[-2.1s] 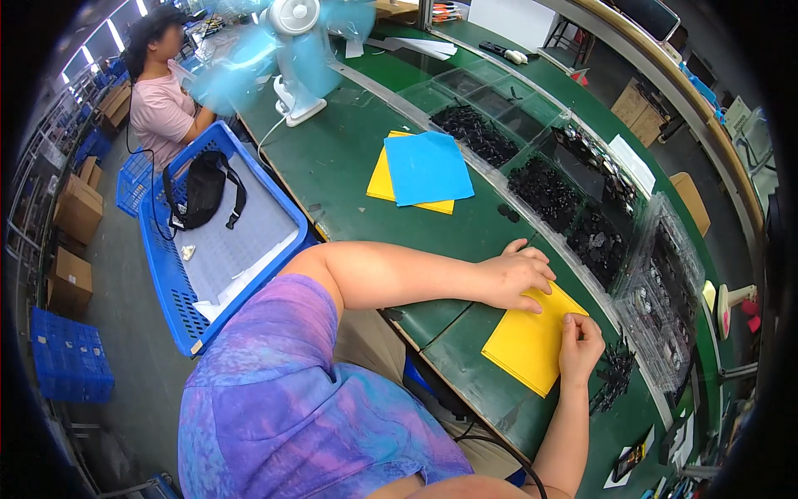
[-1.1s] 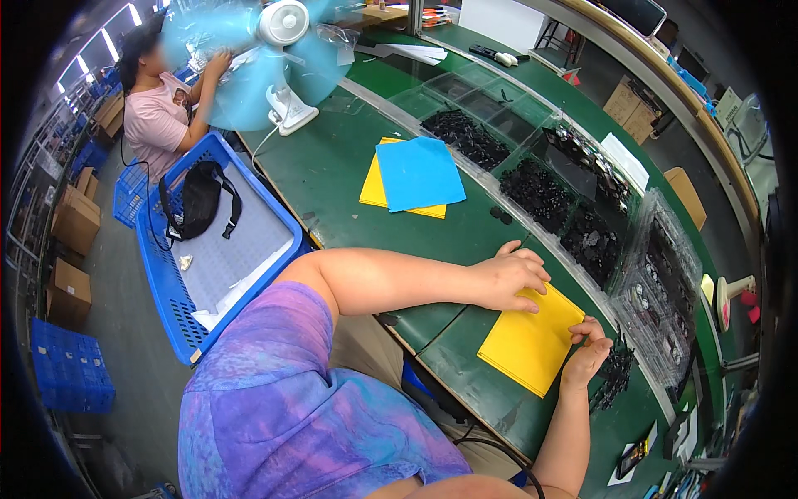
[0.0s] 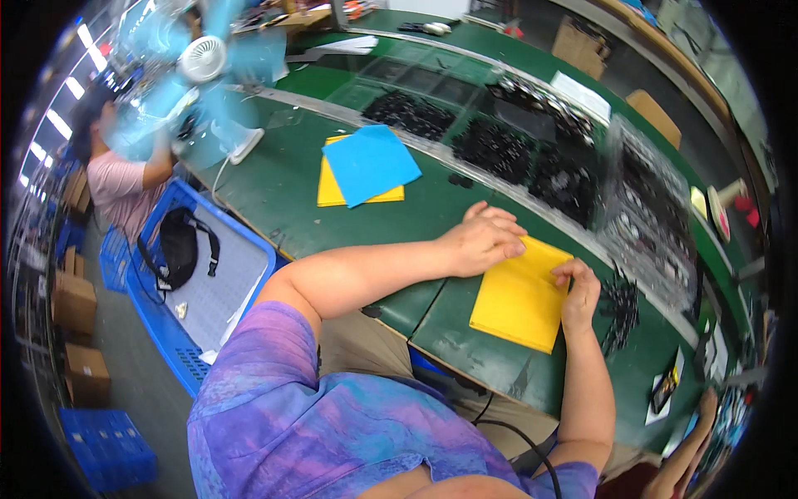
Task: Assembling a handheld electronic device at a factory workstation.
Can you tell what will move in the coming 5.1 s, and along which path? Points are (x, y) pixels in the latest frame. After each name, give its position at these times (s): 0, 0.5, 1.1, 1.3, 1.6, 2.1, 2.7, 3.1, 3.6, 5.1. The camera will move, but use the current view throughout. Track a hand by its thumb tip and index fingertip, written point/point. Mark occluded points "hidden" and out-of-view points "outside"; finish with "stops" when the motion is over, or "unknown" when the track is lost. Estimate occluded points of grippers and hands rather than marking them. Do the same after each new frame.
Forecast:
stack of yellow cloths: (521, 294) (521, 294) (521, 294) (521, 294) (521, 294) (513, 301) (508, 311) (502, 314) (500, 311) (500, 286)
left hand: (517, 254)/(518, 250) (499, 268)/(512, 230) (501, 268)/(512, 234) (498, 271)/(510, 239) (496, 282)/(513, 251) (496, 280)/(512, 246) (503, 281)/(513, 248) (505, 278)/(506, 259) (505, 272)/(501, 260) (506, 248)/(505, 241)
right hand: (582, 267)/(557, 274) (566, 257)/(551, 268) (559, 255)/(548, 265) (554, 256)/(545, 267) (553, 267)/(548, 275) (537, 278)/(546, 257) (536, 287)/(551, 260) (530, 285)/(535, 274) (527, 284)/(535, 282) (537, 271)/(546, 254)

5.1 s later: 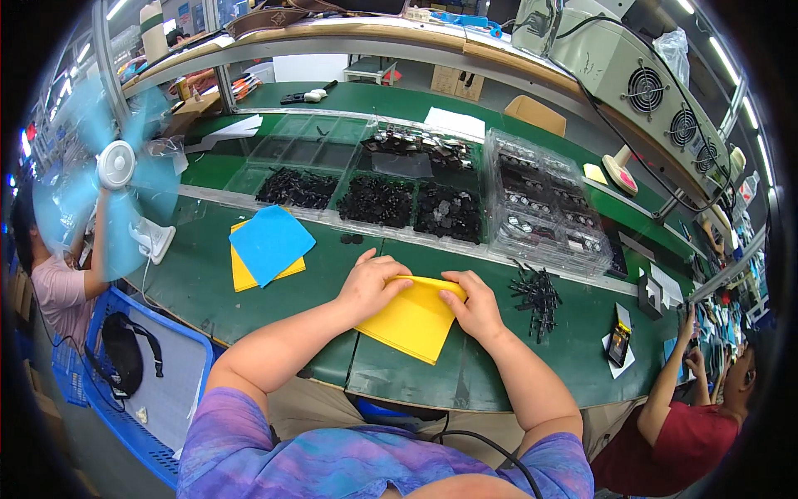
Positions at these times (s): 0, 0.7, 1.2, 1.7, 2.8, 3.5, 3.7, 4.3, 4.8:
left hand: (407, 285)/(405, 278) (409, 289)/(411, 269) (412, 298)/(415, 274) (422, 300)/(423, 275) (425, 301)/(426, 278) (422, 301)/(422, 279) (420, 301)/(421, 278) stops
right hand: (442, 295)/(445, 277) (445, 294)/(447, 271) (443, 190)/(448, 157) (371, 9)/outside (377, 10)/outside (400, 12)/outside (404, 9)/outside stops

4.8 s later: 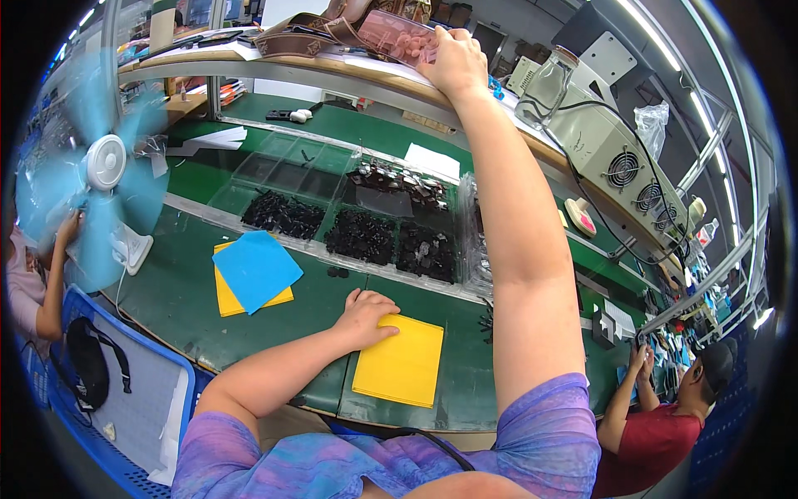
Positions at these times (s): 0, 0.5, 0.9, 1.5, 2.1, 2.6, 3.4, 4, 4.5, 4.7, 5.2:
stack of yellow cloths: (399, 361) (399, 361) (399, 361) (396, 361) (397, 366) (402, 359) (410, 344) stops
left hand: (393, 333)/(394, 312) (393, 332)/(394, 311) (391, 335)/(393, 307) (388, 333)/(386, 317) (401, 335)/(398, 324) (399, 323)/(397, 316) (377, 311)/(382, 290) (396, 372)/(399, 314) unknown
right hand: (424, 61)/(437, 31) (419, 62)/(437, 20) (412, 114)/(412, 77) (409, 338)/(412, 311) (421, 338)/(424, 333) (432, 324)/(430, 321) (435, 322)/(439, 303) (401, 362)/(413, 316) (402, 363)/(417, 314) (402, 362)/(417, 315) (415, 345)/(425, 313)

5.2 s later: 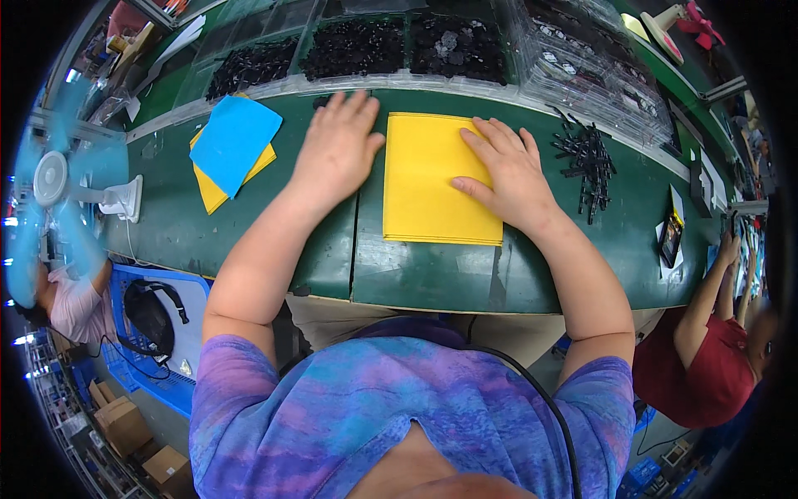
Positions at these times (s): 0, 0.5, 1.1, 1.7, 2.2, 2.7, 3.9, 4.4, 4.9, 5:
pile of black plastic strips: (585, 158) (585, 158) (585, 158) (585, 158) (585, 158) (585, 158) (586, 174) (588, 176) (598, 161) (598, 161)
left hand: (374, 138)/(371, 99) (343, 103)/(341, 89) (336, 87)/(344, 80) (333, 101)/(328, 90) (343, 122)/(338, 110) (347, 101)/(350, 93) (382, 114)/(380, 107) (389, 122)/(388, 115) (399, 135)/(398, 129) (398, 135)/(398, 129)
right hand: (459, 181)/(469, 131) (465, 170)/(472, 132) (469, 172)/(475, 133) (468, 170)/(473, 131) (464, 173)/(471, 133) (487, 147)/(498, 119) (581, 135)/(589, 124) (563, 163)/(570, 137) (563, 6)/(572, 10) outside/(568, 1)

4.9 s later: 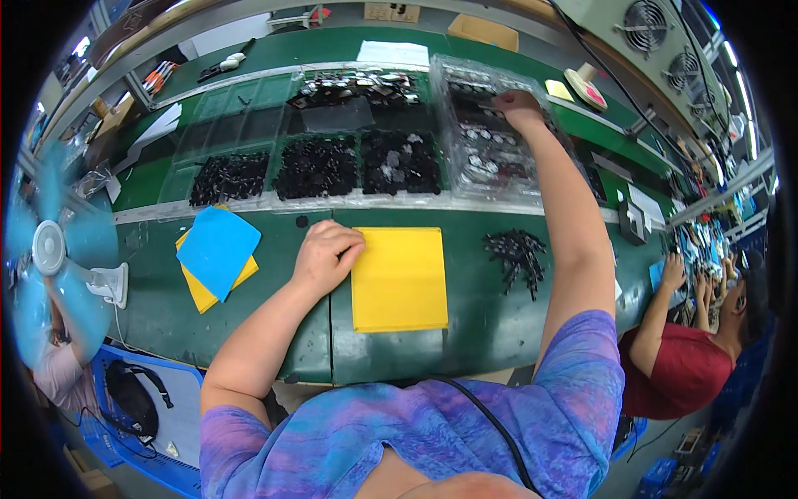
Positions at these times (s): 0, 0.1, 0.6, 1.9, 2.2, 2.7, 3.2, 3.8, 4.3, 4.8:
white circuit board with wires: hidden hidden hidden (491, 241) (486, 250) (481, 255) stops
white circuit board with wires: hidden hidden hidden hidden hidden hidden (478, 100) (508, 154) (522, 258) (518, 269)
right hand: (491, 101)/(499, 101) (486, 90)/(497, 91) (481, 88)/(497, 89) (495, 237)/(503, 238) (493, 235)/(503, 239) (485, 109)/(505, 106) (471, 94)/(481, 102) (510, 156)/(514, 149) (518, 260)/(525, 252) (542, 174)/(546, 172)

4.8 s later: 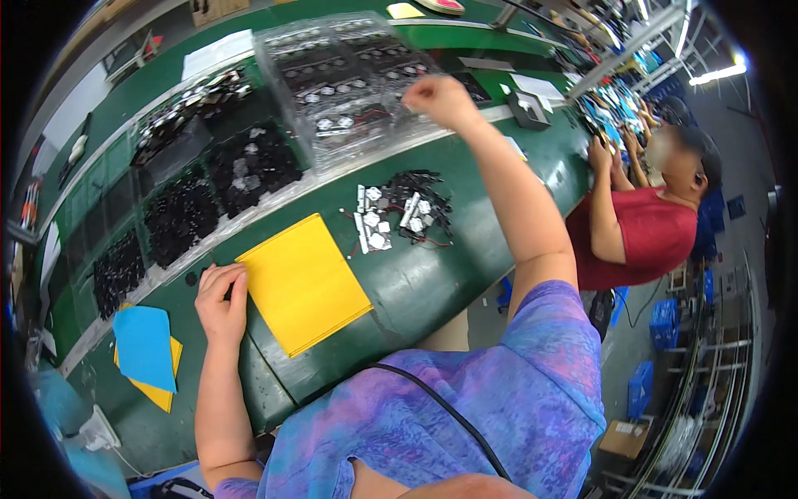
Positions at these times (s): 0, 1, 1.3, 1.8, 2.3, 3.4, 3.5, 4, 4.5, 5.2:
white circuit board with wires: hidden hidden hidden (362, 49) (409, 56) (439, 160) (451, 164) (469, 165) (468, 211) (468, 211)
left hand: (242, 274)/(241, 271) (235, 282)/(236, 279) (235, 283)/(236, 279) (233, 281)/(234, 277) (232, 276)/(233, 273) (222, 268)/(222, 265) stops
right hand: (403, 103)/(408, 100) (371, 39)/(390, 39) (345, 49)/(366, 45) (348, 52)/(367, 46) (395, 58)/(404, 48) (424, 144)/(429, 135) (431, 143)/(433, 135) (454, 145)/(451, 140) (463, 166)/(481, 143) (300, 288)/(274, 265)

